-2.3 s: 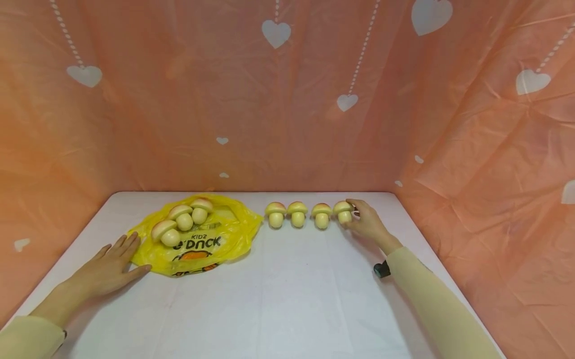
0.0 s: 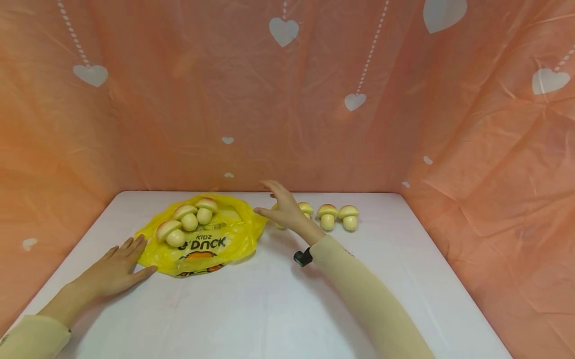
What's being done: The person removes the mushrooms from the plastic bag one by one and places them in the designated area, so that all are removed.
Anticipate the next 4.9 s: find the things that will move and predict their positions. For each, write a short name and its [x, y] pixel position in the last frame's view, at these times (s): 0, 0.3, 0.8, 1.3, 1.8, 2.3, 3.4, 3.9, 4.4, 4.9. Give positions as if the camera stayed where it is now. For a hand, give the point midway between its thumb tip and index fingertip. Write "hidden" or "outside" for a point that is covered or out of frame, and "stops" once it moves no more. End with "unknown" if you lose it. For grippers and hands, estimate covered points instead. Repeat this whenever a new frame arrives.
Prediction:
cream toy mushroom with reddish cap: [206, 209] [206, 209] [206, 209] [205, 210] [204, 211] [203, 212] [200, 213] [206, 210] [217, 202] [240, 204]
right hand: [252, 196] [228, 199] [205, 208] [202, 208] [200, 209] [198, 211] [200, 207] [206, 202] [216, 196] [239, 199]

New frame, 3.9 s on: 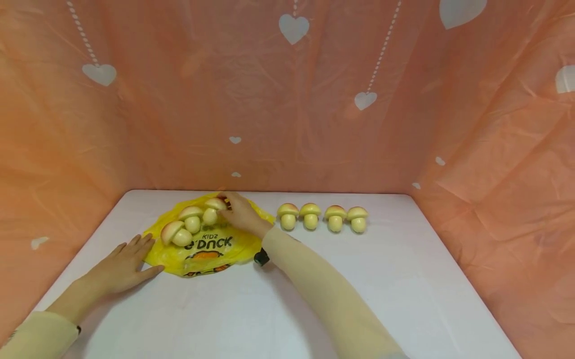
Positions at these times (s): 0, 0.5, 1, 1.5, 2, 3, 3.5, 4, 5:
cream toy mushroom with reddish cap: [213, 210] [224, 202] [247, 205] [275, 218] [297, 235] [303, 245] stops
right hand: [213, 202] [223, 196] [246, 199] [274, 213] [297, 229] [302, 239] [304, 237] [295, 218] [219, 204]

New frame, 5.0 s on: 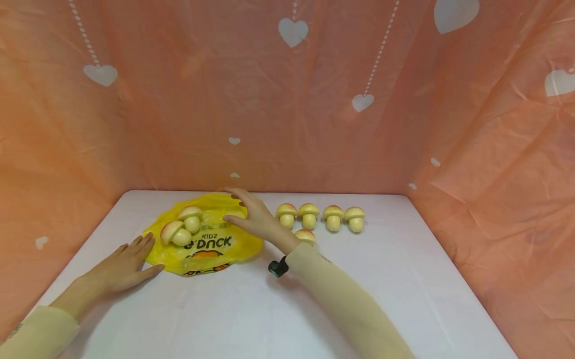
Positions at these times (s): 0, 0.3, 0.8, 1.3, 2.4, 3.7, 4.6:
cream toy mushroom with reddish cap: [190, 218] [190, 218] [190, 218] [190, 220] [193, 219] [207, 216] [240, 214]
right hand: [219, 203] [202, 207] [190, 217] [183, 220] [185, 219] [201, 218] [238, 217]

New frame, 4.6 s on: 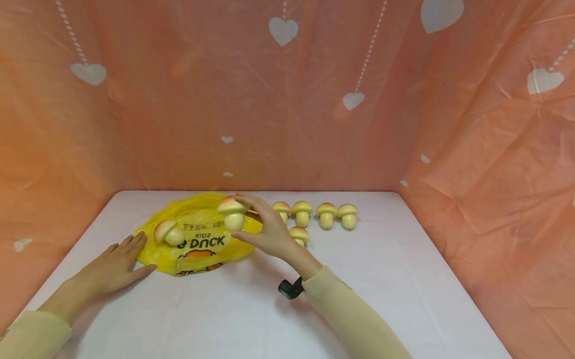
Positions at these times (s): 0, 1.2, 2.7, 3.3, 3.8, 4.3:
cream toy mushroom with reddish cap: [233, 212] [311, 218] [322, 238] stops
right hand: [230, 216] [308, 222] [318, 241] [318, 243] [318, 243] [315, 230]

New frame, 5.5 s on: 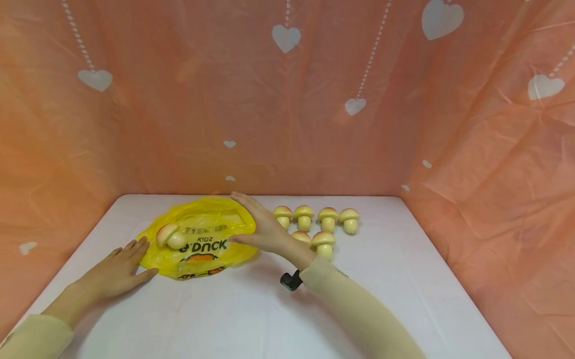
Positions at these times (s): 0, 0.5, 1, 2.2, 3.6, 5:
cream toy mushroom with reddish cap: [171, 237] [171, 237] [171, 237] [170, 237] [188, 226] [285, 207]
right hand: [226, 217] [187, 236] [169, 241] [164, 238] [185, 227] [283, 210]

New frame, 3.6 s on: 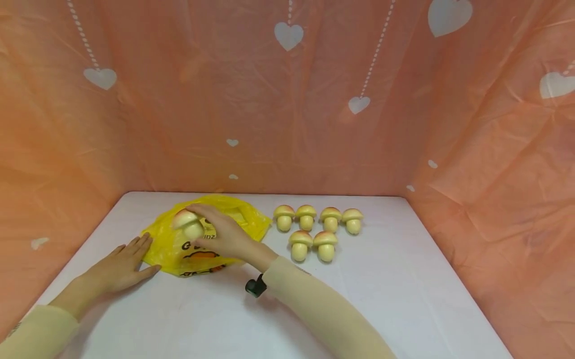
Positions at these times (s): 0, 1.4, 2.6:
cream toy mushroom with reddish cap: [190, 224] [286, 207] [357, 229]
right hand: [186, 225] [284, 210] [356, 231]

